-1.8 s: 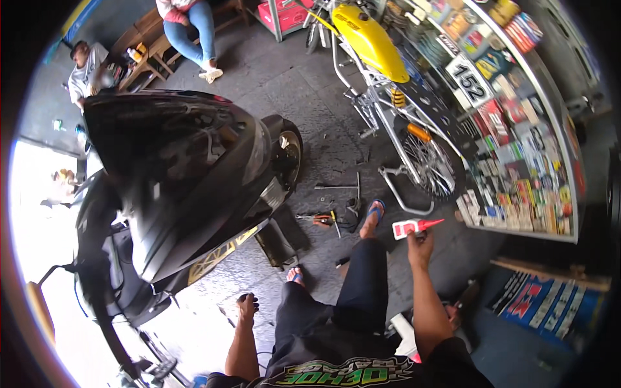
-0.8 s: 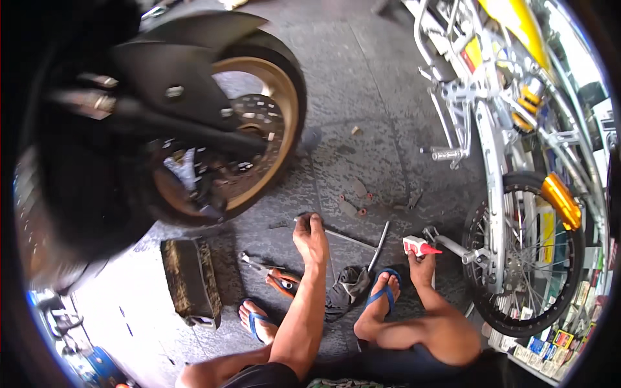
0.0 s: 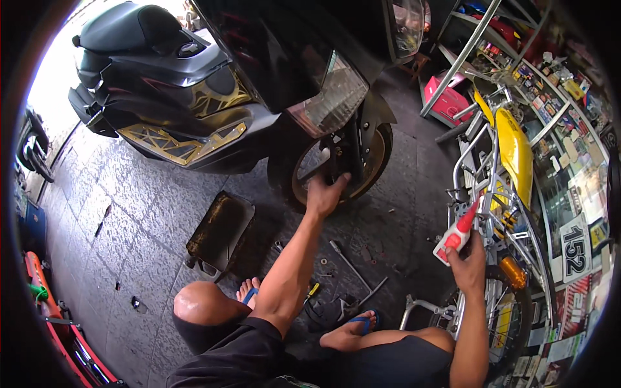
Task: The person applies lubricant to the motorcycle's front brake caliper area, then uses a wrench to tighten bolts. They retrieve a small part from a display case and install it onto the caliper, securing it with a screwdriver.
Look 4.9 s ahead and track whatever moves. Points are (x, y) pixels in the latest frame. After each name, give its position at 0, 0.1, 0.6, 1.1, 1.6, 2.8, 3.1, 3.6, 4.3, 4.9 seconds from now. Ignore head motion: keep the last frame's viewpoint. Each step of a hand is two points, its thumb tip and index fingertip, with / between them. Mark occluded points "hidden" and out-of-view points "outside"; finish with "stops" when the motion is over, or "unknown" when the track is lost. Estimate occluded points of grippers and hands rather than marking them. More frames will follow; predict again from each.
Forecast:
white lubricant bottle with red nozzle: (455, 238) (448, 224) (388, 191) (381, 177) (381, 175) (400, 192) (406, 216) (403, 216) (422, 238) (397, 311)
black brake caliper: (336, 180) (337, 184) (345, 192) (343, 193) (346, 191) (347, 188) (352, 187) (352, 186) (338, 183) (333, 184)
left hand: (347, 177)/(335, 166) (341, 169)/(339, 165) (326, 169)/(343, 168) (324, 170)/(343, 168) (322, 169)/(342, 169) (323, 168)/(347, 166) (324, 168)/(349, 164) (325, 168)/(349, 163) (315, 163)/(341, 160) (314, 160)/(331, 153)
right hand: (450, 249)/(459, 229) (447, 238)/(455, 214) (404, 210)/(402, 182) (403, 196)/(393, 167) (402, 194)/(393, 166) (415, 210)/(413, 181) (424, 234)/(420, 207) (418, 233)/(414, 208) (428, 249)/(431, 230) (388, 312)/(400, 312)

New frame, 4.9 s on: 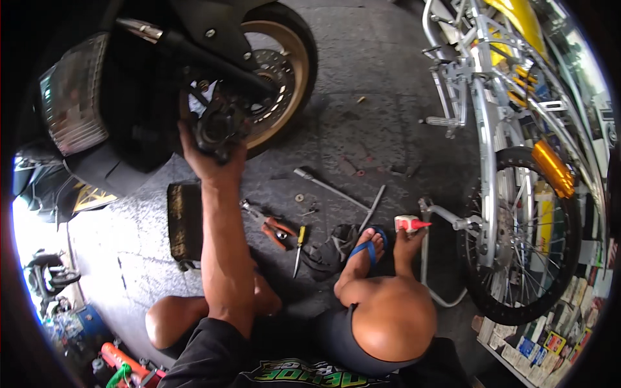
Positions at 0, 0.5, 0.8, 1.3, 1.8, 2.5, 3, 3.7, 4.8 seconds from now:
white lubricant bottle with red nozzle: (409, 224) (405, 197) (306, 153) (243, 141) (253, 154) (412, 226) stops
black brake caliper: (221, 129) (204, 138) (207, 132) (205, 137) (207, 135) (206, 130) (204, 121) (202, 154) (202, 154)
left hand: (179, 123)/(199, 96) (192, 121)/(219, 105) (202, 115)/(224, 100) (202, 111)/(234, 95) (205, 111)/(229, 95) (204, 112)/(220, 101) (212, 115)/(214, 104) (233, 172)/(216, 149) outside
right hand: (401, 226)/(417, 220) (406, 201)/(419, 183) (349, 163)/(334, 115) (287, 146)/(272, 104) (301, 163)/(286, 120) (409, 226)/(423, 221) (378, 265)/(388, 256) (397, 275)/(403, 268) (154, 315)/(148, 306)

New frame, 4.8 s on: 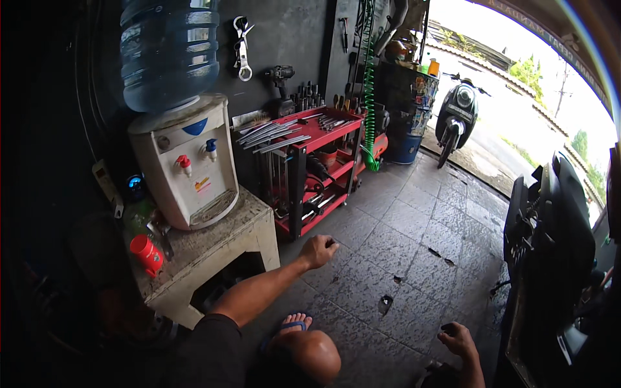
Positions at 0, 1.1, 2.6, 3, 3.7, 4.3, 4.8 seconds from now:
left hand: (337, 244)/(333, 245) (332, 140)/(327, 141) (467, 229)/(473, 230) (456, 322)/(454, 314) unknown
right hand: (441, 335)/(445, 329) outside (530, 279)/(513, 272) outside unknown

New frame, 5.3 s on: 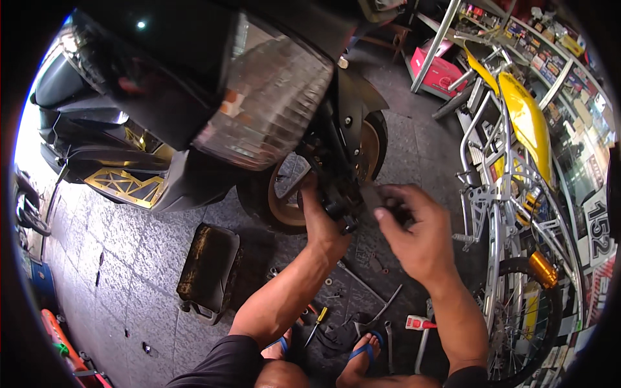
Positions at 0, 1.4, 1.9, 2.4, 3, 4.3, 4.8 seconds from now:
black brake caliper: (339, 199) (333, 208) (335, 210) (346, 208) (349, 211) (344, 205) (341, 203)
silver offset ring wrench: (389, 347) hidden (390, 226) (376, 219) (385, 265) (366, 266) (362, 268)
worn red-backed brake pad: (373, 199) (345, 202) (350, 207) hidden hidden hidden hidden
left hand: (309, 177)/(341, 171) (311, 173)/(338, 173) (309, 174)/(335, 175) (319, 180)/(338, 181) (327, 177)/(338, 179) (321, 177)/(330, 176) (320, 179)/(326, 179)
right hand: (385, 210)/(386, 194) (396, 318)/(397, 315) (414, 231)/(426, 239) (398, 221)/(415, 227) (408, 316)/(413, 279) (365, 314)/(376, 283) (358, 315)/(372, 286)

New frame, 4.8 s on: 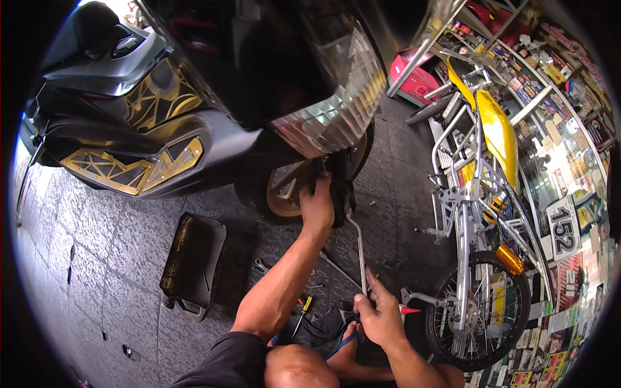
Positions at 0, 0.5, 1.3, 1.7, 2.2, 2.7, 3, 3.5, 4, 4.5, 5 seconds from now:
black brake caliper: (340, 196) (317, 203) (310, 202) (303, 183) (312, 194) (312, 194) (312, 194) hidden hidden hidden hidden
silver offset ring wrench: (361, 254) (323, 283) (348, 286) (348, 286) (348, 286) (348, 286) (348, 286) (348, 286) hidden hidden hidden
dark gray rag: (324, 325) (324, 325) (324, 325) (327, 327) (327, 284) (364, 267) (346, 261) hidden hidden hidden hidden
left hand: (322, 172)/(323, 173) (321, 179)/(320, 172) (314, 178)/(315, 175) (310, 178)/(304, 168) (286, 242)/(312, 212) (336, 277)/(327, 258) (317, 261)/(306, 265) (354, 300)/(332, 277) (454, 341)/(447, 328) unknown
right hand: (358, 298)/(367, 271) (329, 312)/(326, 298) (330, 312)/(341, 299) (326, 315)/(330, 308) (331, 271)/(320, 256) (353, 267)/(335, 261) (321, 275)/(326, 266) (414, 367)/(419, 362) outside unknown

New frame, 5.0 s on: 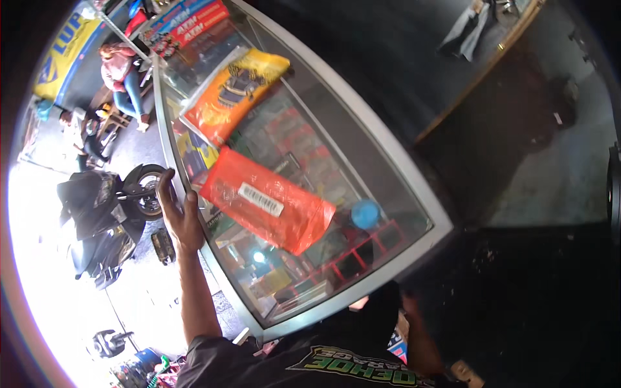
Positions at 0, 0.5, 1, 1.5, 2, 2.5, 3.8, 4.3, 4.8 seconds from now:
red brake pad package: hidden hidden hidden hidden hidden hidden hidden (351, 313) (292, 365)
left hand: (187, 192)/(167, 172) (175, 259)/(163, 257) (156, 262)/(165, 278) (155, 290)/(177, 293) (153, 286)/(178, 292) (155, 291)/(179, 296) (181, 311)/(163, 310) (310, 345)/(313, 345) (297, 367)/(294, 360)
right hand: (401, 291)/(403, 288) (455, 192)/(455, 197) (441, 156)/(440, 159) (352, 162)/(351, 162) (337, 146)/(337, 146) (303, 150)/(292, 132) (422, 227)/(419, 229) (352, 308)/(355, 302) (289, 370)/(299, 366)

